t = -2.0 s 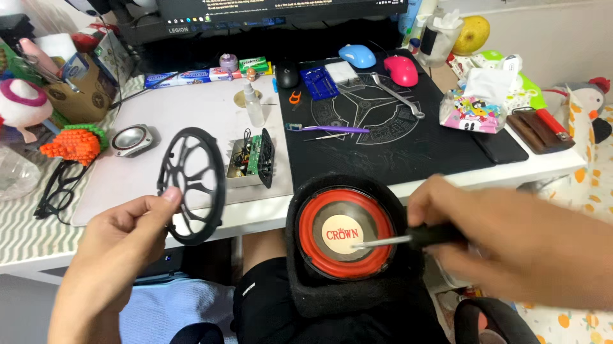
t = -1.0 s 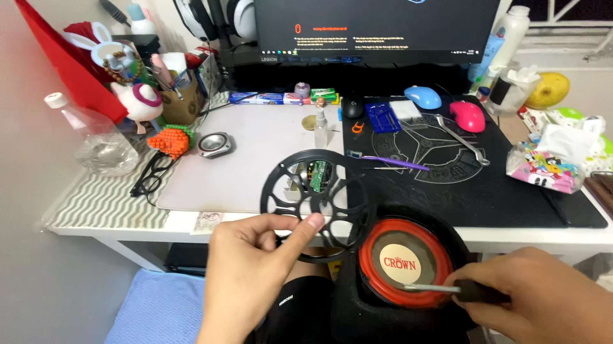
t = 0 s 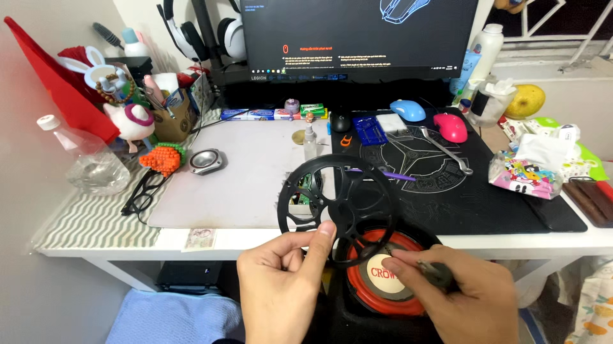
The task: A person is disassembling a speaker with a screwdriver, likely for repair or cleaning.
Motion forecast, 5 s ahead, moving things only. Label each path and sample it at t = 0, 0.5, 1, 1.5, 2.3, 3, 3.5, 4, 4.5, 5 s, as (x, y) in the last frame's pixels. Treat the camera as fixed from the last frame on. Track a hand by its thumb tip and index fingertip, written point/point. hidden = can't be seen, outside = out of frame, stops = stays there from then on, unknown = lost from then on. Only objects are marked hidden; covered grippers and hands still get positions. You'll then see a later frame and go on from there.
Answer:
round black speaker grille: (338, 210) (347, 215) (349, 211) (360, 212) (292, 202) (255, 207) (256, 208) (250, 205) (255, 206) (258, 207)
black-handled screwdriver: (431, 272) (423, 250) (441, 232) (449, 240) (403, 252) (373, 272) hidden hidden hidden (356, 277)
left hand: (329, 226)/(333, 251) (339, 228)/(345, 249) (344, 228)/(350, 255) (353, 237)/(359, 252) (285, 214)/(291, 233) (248, 216)/(224, 262) (249, 217)/(225, 260) (243, 213)/(225, 251) (246, 213)/(233, 249) (249, 214)/(230, 253)
right hand: (391, 262)/(399, 255) (387, 263)/(393, 252) (396, 251)/(408, 218) (405, 255)/(417, 230) (379, 277)/(384, 257) (372, 272)/(386, 281) (383, 276)/(393, 295) (326, 298)/(389, 265) (408, 263)/(401, 295) (372, 280)/(415, 263)

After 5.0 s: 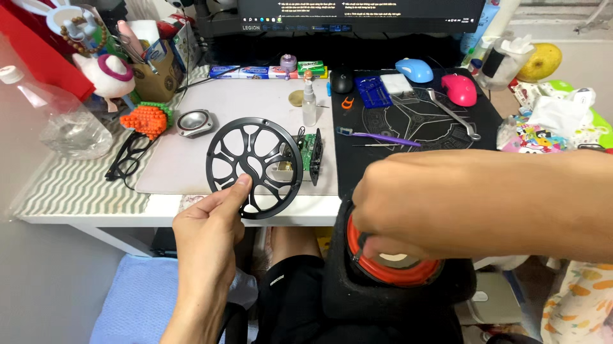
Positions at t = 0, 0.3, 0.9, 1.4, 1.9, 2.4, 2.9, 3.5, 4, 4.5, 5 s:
round black speaker grille: (254, 168) (254, 169) (259, 169) (259, 170) (257, 169) (251, 165) (246, 166) (242, 160) stops
left hand: (245, 176)/(225, 217) (245, 177)/(241, 203) (250, 178)/(226, 220) (250, 178)/(226, 219) (248, 178)/(245, 204) (242, 175)/(245, 192) (237, 176)/(238, 194) (231, 171)/(235, 190) stops
right hand: (379, 246)/(428, 227) (404, 225)/(408, 244) (431, 212)/(414, 235) (399, 226)/(397, 231) (415, 219)/(419, 237) (357, 243)/(385, 237) (386, 237)/(393, 252) (361, 230)/(381, 249) (443, 263)/(408, 250) (372, 279)/(396, 234) (409, 227)/(413, 248)

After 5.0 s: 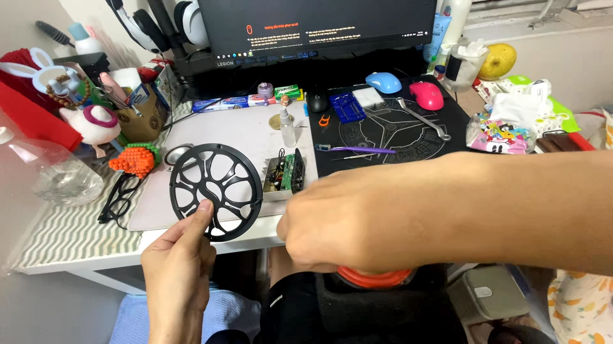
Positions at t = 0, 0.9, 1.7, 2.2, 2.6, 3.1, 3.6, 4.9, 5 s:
round black speaker grille: (216, 192) (215, 193) (216, 194) (220, 194) (231, 200) (254, 205) (383, 219) (376, 239) (376, 239)
black-handled screwdriver: hidden (319, 221) (347, 238) (360, 212) (347, 272) (376, 252) (514, 216) (464, 211) (450, 207)
left hand: (207, 203)/(211, 219) (206, 204)/(209, 220) (208, 204)/(206, 229) (211, 204)/(212, 229) (222, 209)/(230, 221) (244, 216)/(249, 231) (373, 213)/(356, 245) (369, 231)/(362, 260) (368, 232)/(366, 262)
right hand: (367, 234)/(371, 254) (358, 235)/(347, 257) (352, 256)/(347, 255) (355, 231)/(339, 220) (346, 274)/(337, 269) (399, 244)/(343, 244) (465, 214)/(457, 206) (438, 213)/(425, 200) (424, 207)/(420, 202)

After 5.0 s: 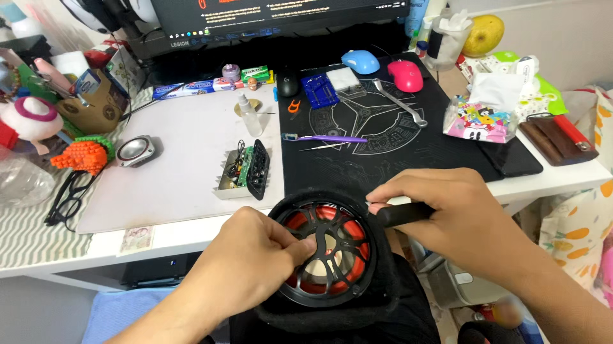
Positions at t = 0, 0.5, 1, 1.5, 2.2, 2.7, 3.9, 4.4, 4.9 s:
black-handled screwdriver: (402, 214) (388, 215) (385, 220) (395, 227) (376, 210) (388, 204) (383, 205) (383, 194) (423, 175)
left hand: (314, 242)/(310, 277) (314, 244)/(277, 275) (311, 241)/(281, 256) (313, 243)/(291, 266) (346, 253)/(328, 233) (348, 245)/(336, 226) stops
right hand: (375, 214)/(371, 208) (376, 219)/(367, 214) (362, 222)/(367, 216) (367, 229)/(364, 228) (392, 212)/(358, 215) (405, 211)/(363, 213) (377, 219)/(359, 209) (361, 222)/(357, 197) (407, 169)/(404, 191)

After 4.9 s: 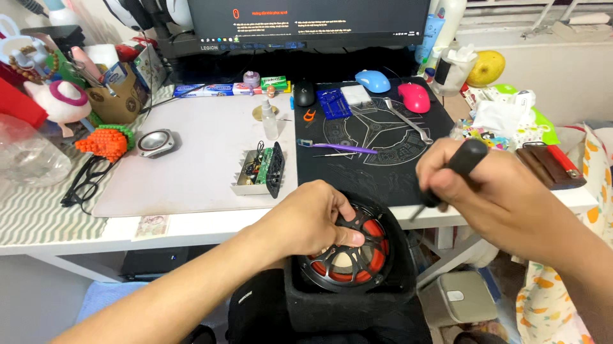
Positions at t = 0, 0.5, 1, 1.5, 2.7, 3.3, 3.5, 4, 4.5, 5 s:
black-handled screwdriver: (447, 179) (405, 214) (397, 222) (396, 223) (402, 230) (406, 222) (405, 217) (404, 219) (407, 221) (410, 212)
left hand: (363, 244)/(351, 225) (321, 232)/(310, 203) (314, 246)/(319, 227) (314, 245)/(321, 229) (320, 243)/(323, 227) (319, 241)/(320, 227) (320, 240)/(319, 226) (319, 244)/(319, 229) (318, 244)/(325, 230) (311, 227)/(318, 240)
right hand: (437, 171)/(427, 193) (400, 226)/(378, 208) (402, 227)/(382, 219) (404, 222)/(385, 219) (413, 229)/(386, 223) (393, 223)/(387, 220) (398, 220)/(384, 215) (391, 221)/(384, 218) (400, 224)/(385, 218) (399, 211)/(381, 207)

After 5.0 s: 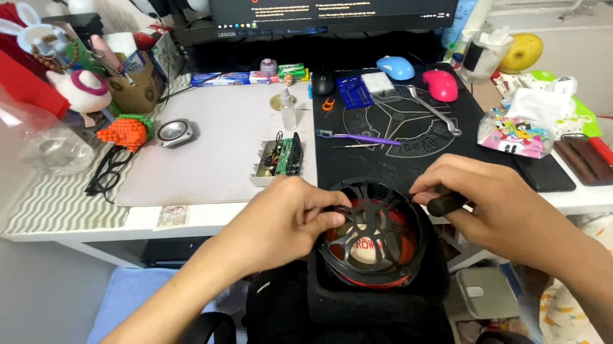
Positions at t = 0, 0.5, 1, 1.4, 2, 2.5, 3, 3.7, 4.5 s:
round black speaker grille: (372, 230) (370, 241) (370, 238) (370, 241) (367, 243) (367, 242) (373, 239) (381, 236) (381, 236)
black-handled screwdriver: (447, 203) (468, 266) (460, 276) (429, 234) (402, 249) (396, 239) (407, 241) (530, 164) (421, 186)
left hand: (343, 217)/(349, 231) (356, 209)/(374, 210) (344, 208)/(340, 206) (325, 246)/(333, 236) (322, 225)/(334, 205) (328, 225)/(338, 204) (339, 260)/(351, 229) (309, 218)/(323, 219) (319, 135)/(348, 122)
right hand: (435, 201)/(415, 196) (434, 263)/(429, 255) (427, 273)/(428, 269) (416, 250)/(386, 223) (402, 258)/(353, 216) (392, 263)/(355, 219) (402, 262)/(367, 227) (505, 177)/(479, 188) (364, 188)/(352, 164)

